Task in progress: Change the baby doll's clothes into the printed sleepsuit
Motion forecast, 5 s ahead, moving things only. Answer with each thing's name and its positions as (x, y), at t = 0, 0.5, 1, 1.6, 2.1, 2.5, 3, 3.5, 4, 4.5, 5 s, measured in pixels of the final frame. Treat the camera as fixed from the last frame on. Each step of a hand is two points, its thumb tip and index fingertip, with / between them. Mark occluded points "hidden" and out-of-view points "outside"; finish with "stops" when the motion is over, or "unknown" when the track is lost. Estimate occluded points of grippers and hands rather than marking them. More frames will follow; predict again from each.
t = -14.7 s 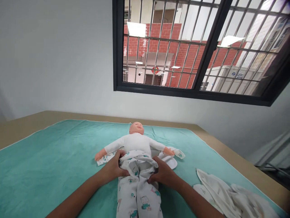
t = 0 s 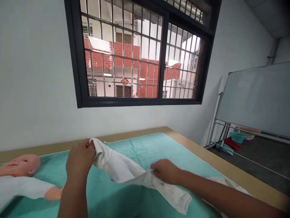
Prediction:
cream printed sleepsuit top: (131, 173) (125, 158) (125, 156) (129, 130) (138, 183) (135, 190) (139, 182) (131, 173) (127, 167) (125, 168) (131, 167)
left hand: (91, 141)/(94, 145) (89, 144)/(90, 145) (91, 153)/(95, 148) (89, 138)/(94, 134) (115, 160)/(110, 168) unknown

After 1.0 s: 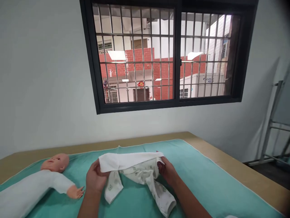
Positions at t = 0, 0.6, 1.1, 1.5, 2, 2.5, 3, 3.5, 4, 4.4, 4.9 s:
cream printed sleepsuit top: (134, 167) (135, 140) (142, 206) (144, 210) (147, 202) (139, 189) (138, 178) (135, 180) (140, 180) (133, 181) (129, 182)
left hand: (101, 161)/(105, 155) (95, 148)/(101, 143) (119, 173)/(114, 180) unknown

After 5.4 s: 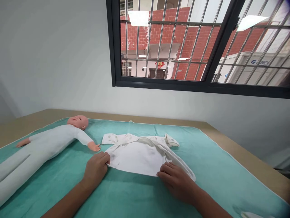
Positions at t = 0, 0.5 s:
right hand: (164, 176)/(159, 179) (167, 166)/(161, 166)

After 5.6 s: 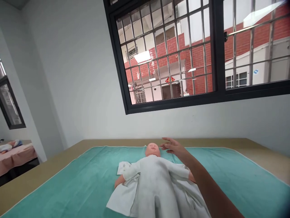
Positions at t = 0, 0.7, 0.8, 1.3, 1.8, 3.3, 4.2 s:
baby doll with white body: (154, 177) (154, 177) (154, 177) (154, 176) (151, 176) (166, 176) (162, 182)
cream printed sleepsuit top: (127, 195) (127, 195) (127, 195) (127, 195) (117, 176) (126, 181) (131, 187)
right hand: (164, 144)/(162, 139) (146, 169)/(141, 161) (144, 169)/(140, 160) (129, 173)/(130, 167) (131, 169)/(131, 162) (141, 167)/(141, 167) (175, 163)/(183, 172)

